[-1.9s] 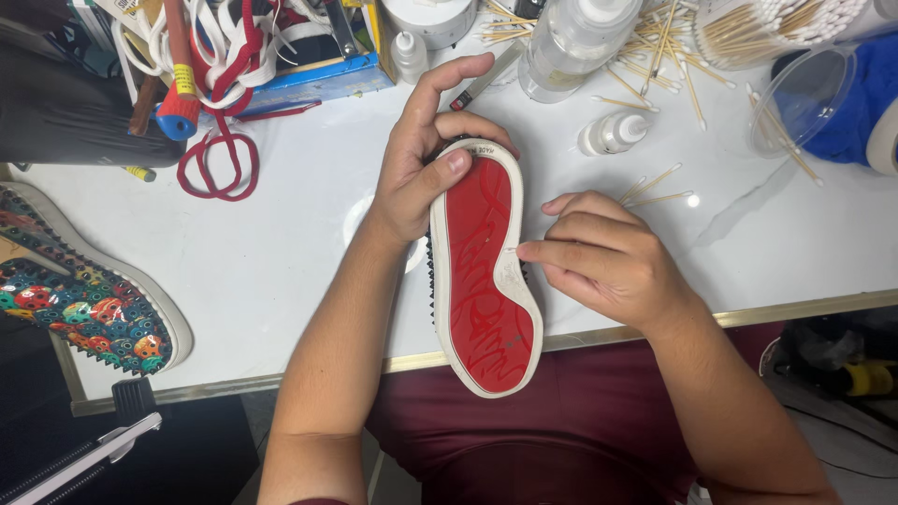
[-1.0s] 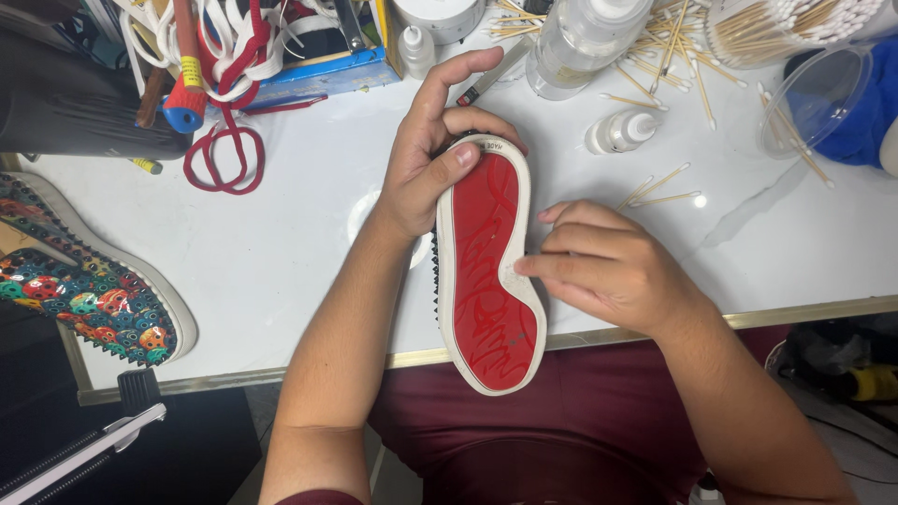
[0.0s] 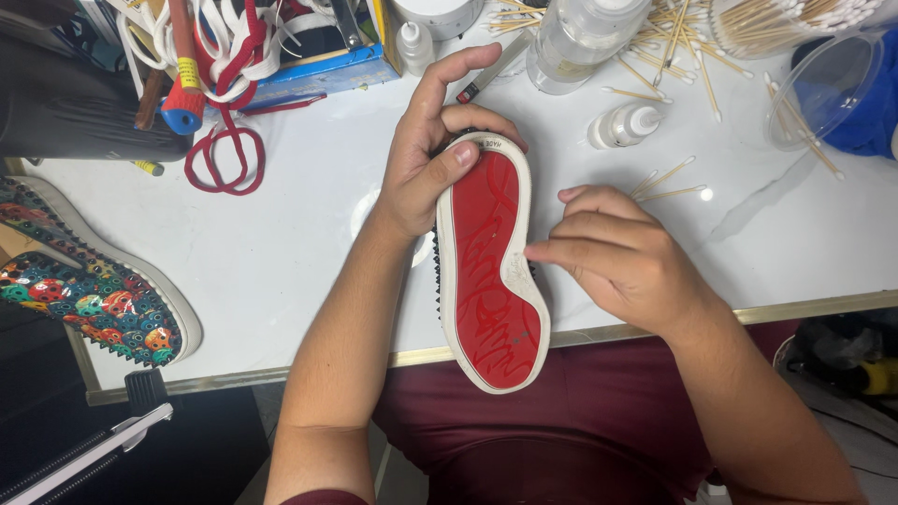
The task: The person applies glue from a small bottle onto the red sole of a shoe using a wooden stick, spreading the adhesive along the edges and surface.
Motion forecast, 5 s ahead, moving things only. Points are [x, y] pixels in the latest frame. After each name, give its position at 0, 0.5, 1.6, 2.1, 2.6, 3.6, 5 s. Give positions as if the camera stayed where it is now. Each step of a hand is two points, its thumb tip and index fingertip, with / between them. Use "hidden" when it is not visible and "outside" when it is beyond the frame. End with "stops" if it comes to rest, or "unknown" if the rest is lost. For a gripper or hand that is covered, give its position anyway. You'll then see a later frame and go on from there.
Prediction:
red-soled spiked shoe: [490, 262] [490, 262] [497, 255] [491, 261] [486, 265] [516, 278] [450, 291]
small clear glue bottle: [623, 125] [623, 125] [623, 125] [623, 125] [623, 125] [623, 125] [579, 175]
wooden cotton swab: [526, 252] [525, 246] [536, 269] [529, 270] [586, 191] [593, 177] [464, 175]
left hand: [476, 149]/[483, 54] [479, 145]/[480, 57] [468, 138]/[471, 37] [470, 152]/[478, 51] [456, 184]/[493, 124] [567, 185]/[554, 178] [450, 192]/[447, 183]
right hand: [545, 259]/[531, 248] [546, 253]/[534, 244] [556, 277]/[543, 273] [553, 269]/[536, 266] [585, 212]/[588, 179] [594, 189]/[593, 164] [541, 180]/[572, 127]

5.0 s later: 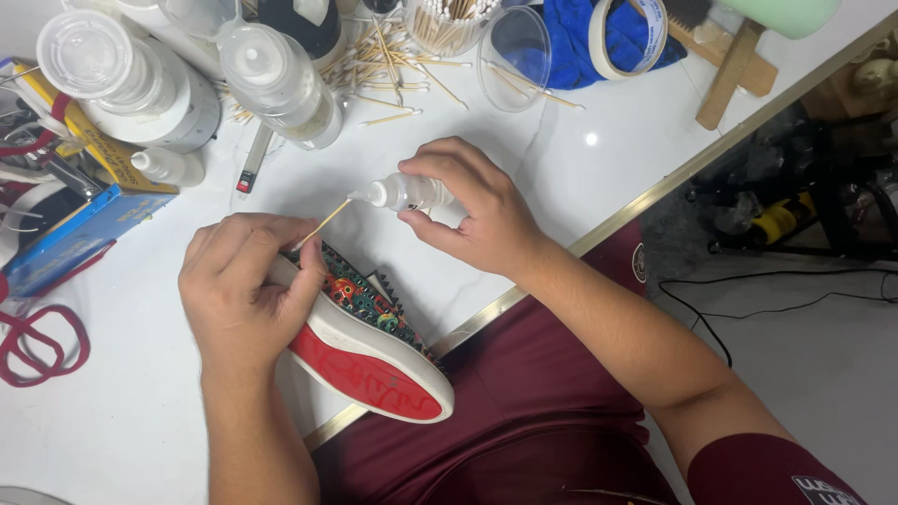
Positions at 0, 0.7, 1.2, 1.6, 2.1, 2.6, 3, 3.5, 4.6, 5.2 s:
red-soled spiked shoe: [344, 334] [377, 300] [375, 299] [376, 299] [376, 299] [369, 303] [366, 295] [359, 294] [327, 270] [311, 292]
small clear glue bottle: [414, 195] [480, 158] [473, 157] [468, 158] [474, 151] [457, 117] stops
wooden cotton swab: [323, 224] [371, 178] [371, 177] [369, 178] [368, 175] [360, 167] [358, 164] [424, 192] [355, 246] [353, 255]
left hand: [315, 243]/[306, 237] [359, 201]/[352, 196] [359, 202]/[351, 196] [360, 201]/[349, 196] [356, 200]/[348, 195] [347, 192]/[334, 188] [349, 190]/[332, 188] [317, 261]/[306, 183] [282, 203]/[269, 162] [281, 213]/[281, 173]
right hand: [392, 208]/[390, 157] [489, 174]/[487, 142] [483, 170]/[481, 140] [482, 171]/[474, 138] [481, 164]/[478, 133] [449, 139]/[468, 98] [402, 195]/[390, 170] [421, 193]/[412, 186] [367, 248]/[352, 240] [364, 262]/[347, 256]

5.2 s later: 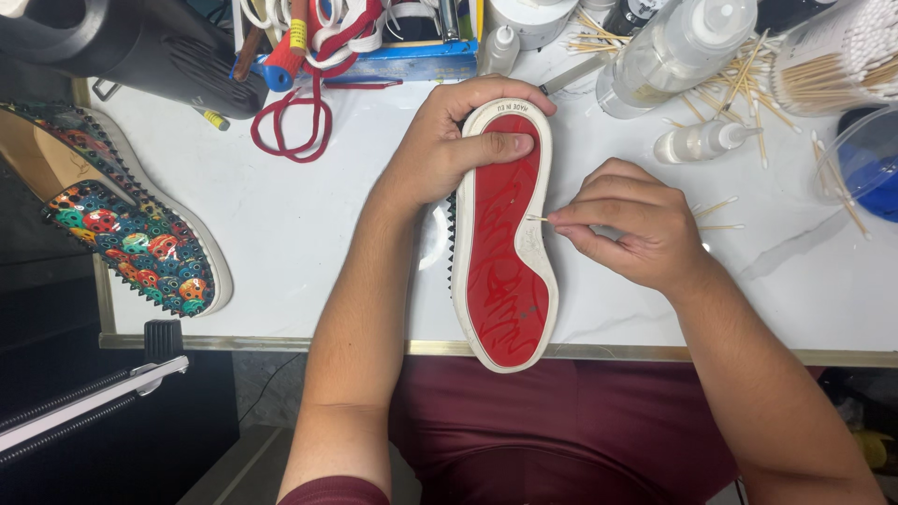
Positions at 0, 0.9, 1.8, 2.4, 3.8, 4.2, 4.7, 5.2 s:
red-soled spiked shoe: [502, 234] [508, 229] [512, 230] [512, 229] [515, 226] [515, 222] stops
wooden cotton swab: [556, 220] [560, 224] [563, 231] [575, 217] [608, 239] [735, 224] hidden hidden
left hand: [526, 149]/[544, 113] [528, 144]/[546, 108] [527, 144]/[548, 105] [528, 144]/[548, 106] [529, 140]/[549, 104] [530, 136]/[549, 100] stops
right hand: [556, 231]/[555, 218] [564, 235]/[556, 224] [565, 240]/[554, 233] [570, 228]/[565, 219] [602, 248]/[601, 241] [745, 228]/[747, 226] [789, 105]/[802, 95] [736, 138]/[762, 113]

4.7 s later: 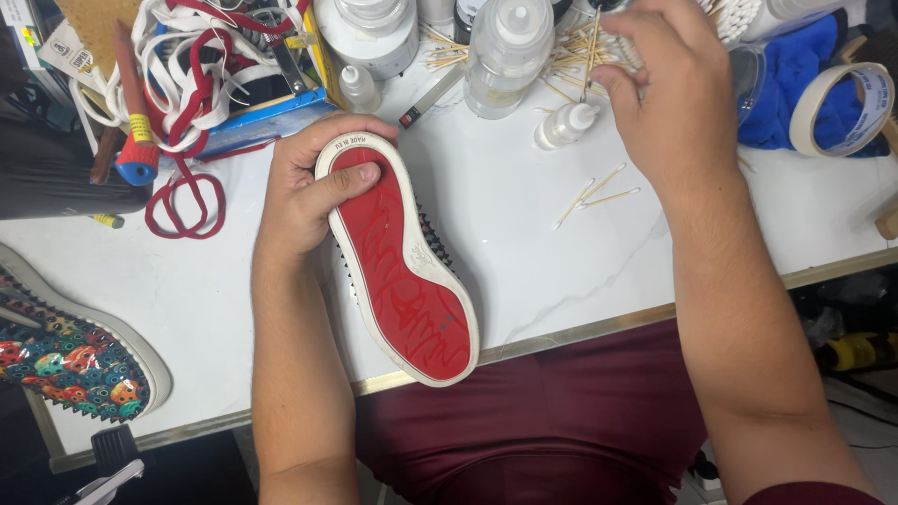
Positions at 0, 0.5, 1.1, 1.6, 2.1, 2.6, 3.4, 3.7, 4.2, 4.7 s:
red-soled spiked shoe: [397, 258] [398, 255] [398, 255] [401, 256] [401, 255] [400, 255] [398, 257] [398, 255] [421, 253] [457, 264]
small bunch of cotton swabs: hidden hidden hidden hidden [611, 146] [592, 166] [589, 182] stops
left hand: [375, 176]/[386, 134] [374, 176]/[386, 134] [374, 175]/[386, 132] [377, 176]/[389, 134] [377, 175]/[389, 133] [376, 176]/[385, 135] [375, 179]/[384, 137] [375, 177]/[384, 134] [407, 170]/[411, 131] [430, 207]/[450, 185]
right hand: [615, 80]/[619, 69] [592, 117]/[602, 90] [600, 143]/[604, 135] [592, 118]/[595, 104] [635, 158]/[640, 157] [609, 171]/[617, 167] [615, 158]/[623, 156] [624, 118]/[631, 99] [583, 164]/[607, 110] [590, 196]/[596, 181]

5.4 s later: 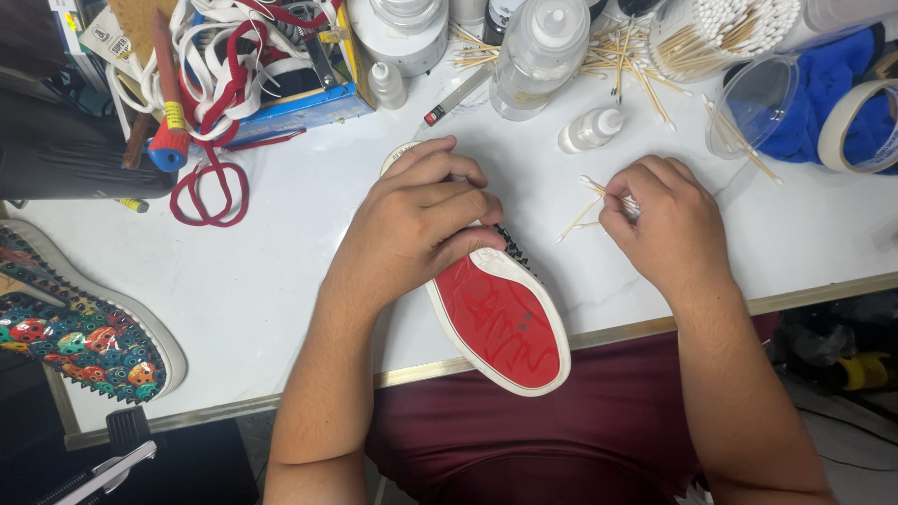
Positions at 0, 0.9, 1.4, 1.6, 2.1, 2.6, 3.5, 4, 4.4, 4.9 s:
red-soled spiked shoe: [477, 268] [437, 277] [447, 269] [446, 267] [450, 266] [450, 265] [452, 265] [453, 265] [451, 264] [456, 258]
small clear glue bottle: [589, 130] [589, 130] [589, 130] [589, 130] [626, 188] [618, 191] [615, 190] [595, 135] [569, 128] [566, 125]
small bunch of cotton swabs: [600, 191] [584, 182] [569, 173] stops
wooden cotton swab: hidden [532, 204] [514, 197] [512, 194] [512, 190] [510, 189] [511, 187] [512, 186] [510, 183] [511, 174]
left hand: [508, 249]/[491, 217] [516, 249]/[495, 218] [494, 210]/[482, 202] [496, 209]/[484, 201] [496, 204]/[478, 203] [493, 198]/[478, 201] unknown
right hand: [613, 201]/[617, 194] [542, 205]/[554, 165] [555, 189]/[590, 179] [559, 167]/[609, 134] [604, 197]/[623, 162] [614, 207]/[618, 162] [613, 207]/[615, 163] [578, 155]/[605, 121] [558, 145]/[577, 105] [583, 191]/[588, 178]

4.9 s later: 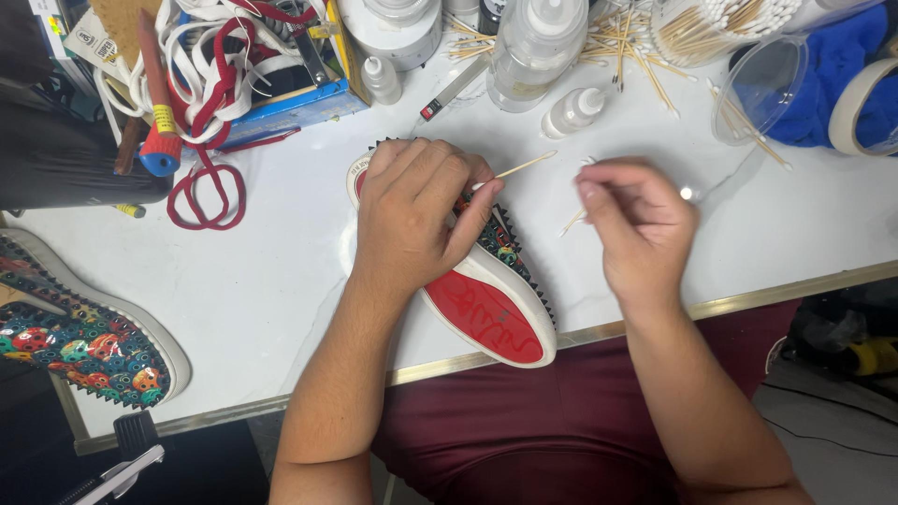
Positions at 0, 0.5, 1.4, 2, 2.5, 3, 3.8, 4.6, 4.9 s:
red-soled spiked shoe: [459, 255] [454, 256] [403, 257] [425, 262] [438, 274] [446, 247] stops
wooden cotton swab: [515, 168] [521, 165] [522, 201] [530, 212] [503, 242] [500, 210] [500, 210] [505, 221] [503, 230]
left hand: [496, 183]/[477, 186] [479, 194]/[471, 179] [428, 205]/[424, 121] [423, 181]/[442, 134] [442, 176]/[451, 145] [428, 150]/[440, 114] stops
right hand: [588, 184]/[592, 170] [528, 179]/[525, 172] [526, 204]/[514, 204] [535, 218]/[534, 216] [509, 242]/[503, 233] [507, 211]/[504, 201] [504, 214]/[501, 210] [508, 223]/[502, 219] [507, 231]/[504, 229]

